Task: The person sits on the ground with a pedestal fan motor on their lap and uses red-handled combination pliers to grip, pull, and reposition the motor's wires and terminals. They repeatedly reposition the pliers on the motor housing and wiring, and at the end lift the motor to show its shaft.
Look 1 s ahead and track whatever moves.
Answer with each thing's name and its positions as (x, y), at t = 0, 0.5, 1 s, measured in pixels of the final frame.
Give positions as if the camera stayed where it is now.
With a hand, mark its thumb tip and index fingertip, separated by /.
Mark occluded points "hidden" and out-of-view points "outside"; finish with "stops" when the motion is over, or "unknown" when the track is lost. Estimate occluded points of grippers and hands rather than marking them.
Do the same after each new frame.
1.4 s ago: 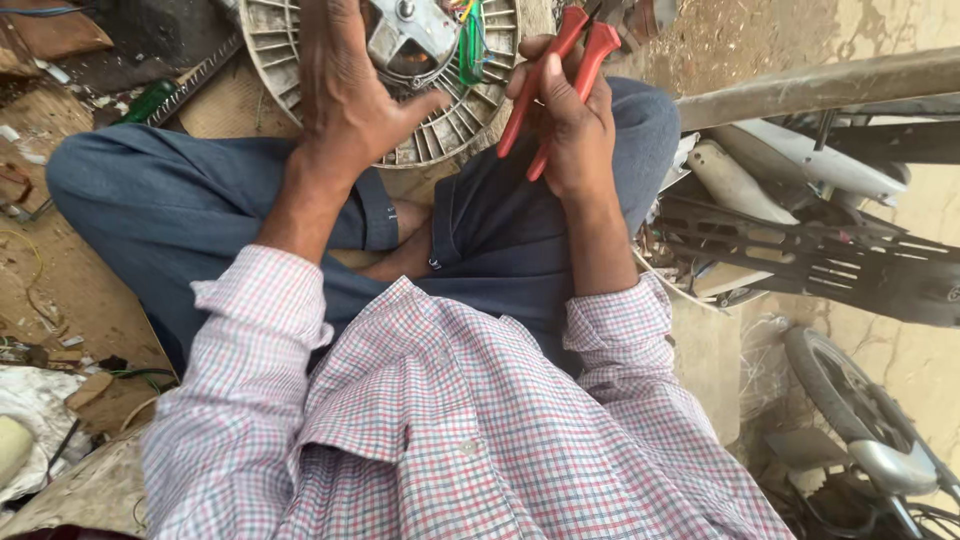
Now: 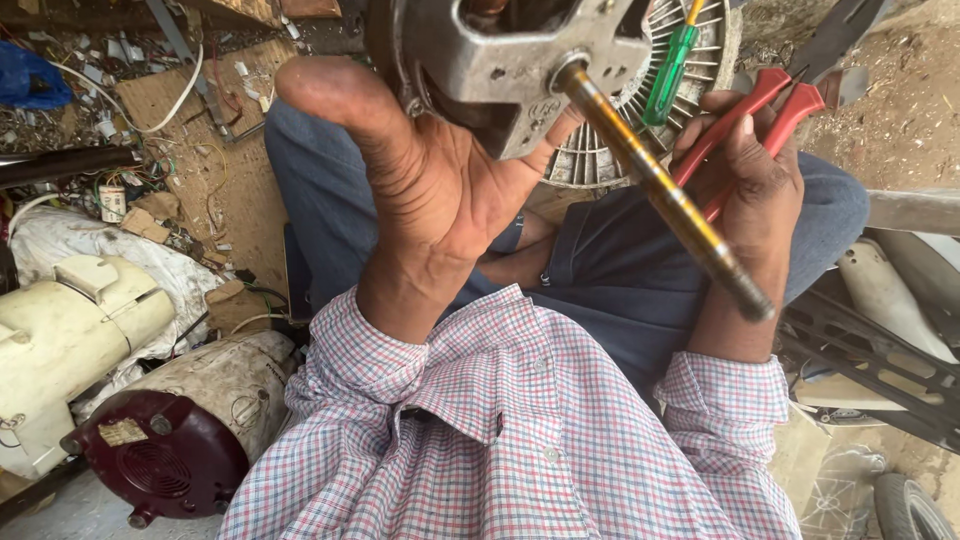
red-handled combination pliers: (777, 108) (780, 107) (727, 171)
metal fan motor with shaft: (502, 63) (562, 36) (585, 72)
left hand: (335, 108)/(462, 30) (606, 76)/outside (610, 131)/(532, 11)
right hand: (746, 115)/(717, 97) (752, 119)/(724, 95) (668, 199)/(666, 167)

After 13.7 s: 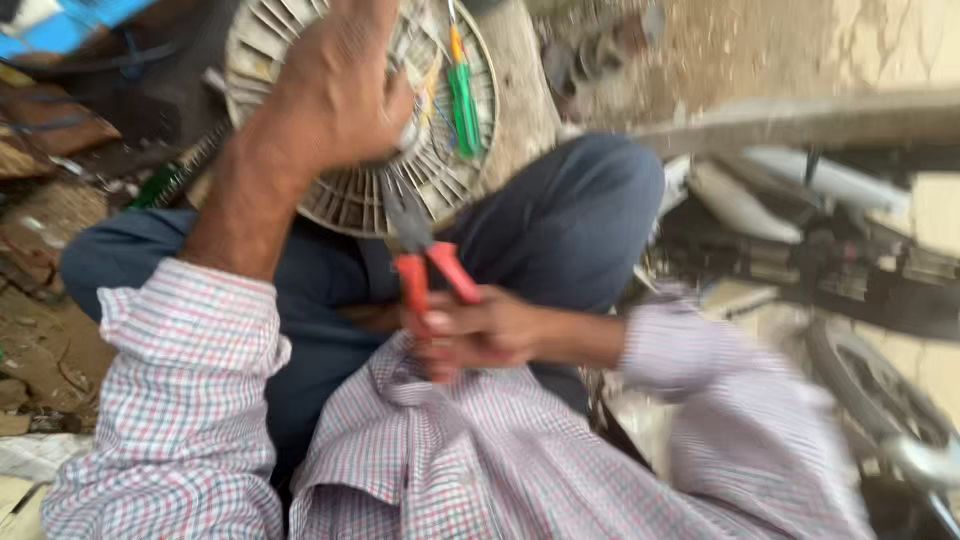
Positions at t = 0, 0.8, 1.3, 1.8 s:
red-handled combination pliers: (425, 267) (435, 268) (417, 271) (497, 218)
right hand: (434, 319)/(422, 328) (443, 300)/(442, 326) (423, 296)/(373, 310) (519, 257)/(525, 288)

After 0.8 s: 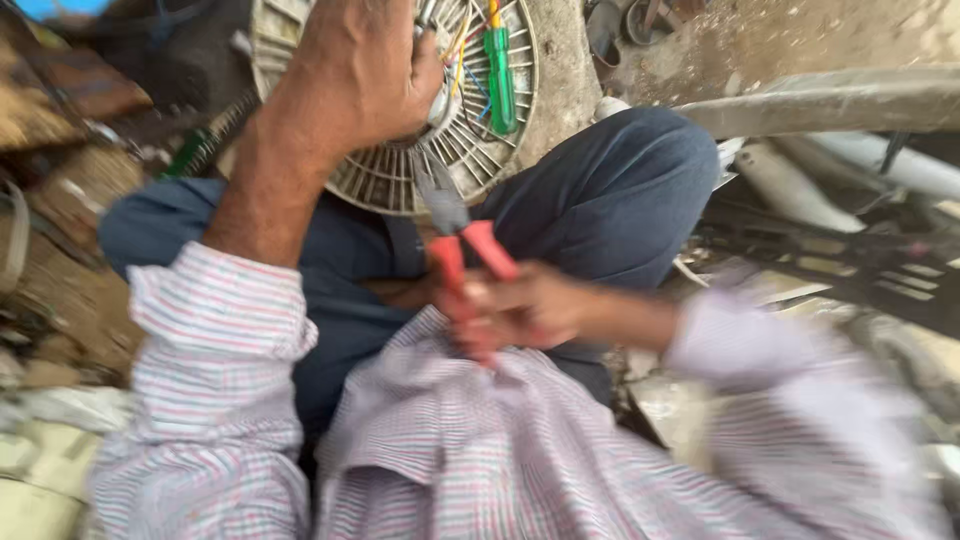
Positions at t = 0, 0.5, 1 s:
red-handled combination pliers: (462, 249) (444, 251) (529, 198)
right hand: (469, 282)/(467, 308) (449, 278)/(398, 289) (550, 240)/(555, 273)

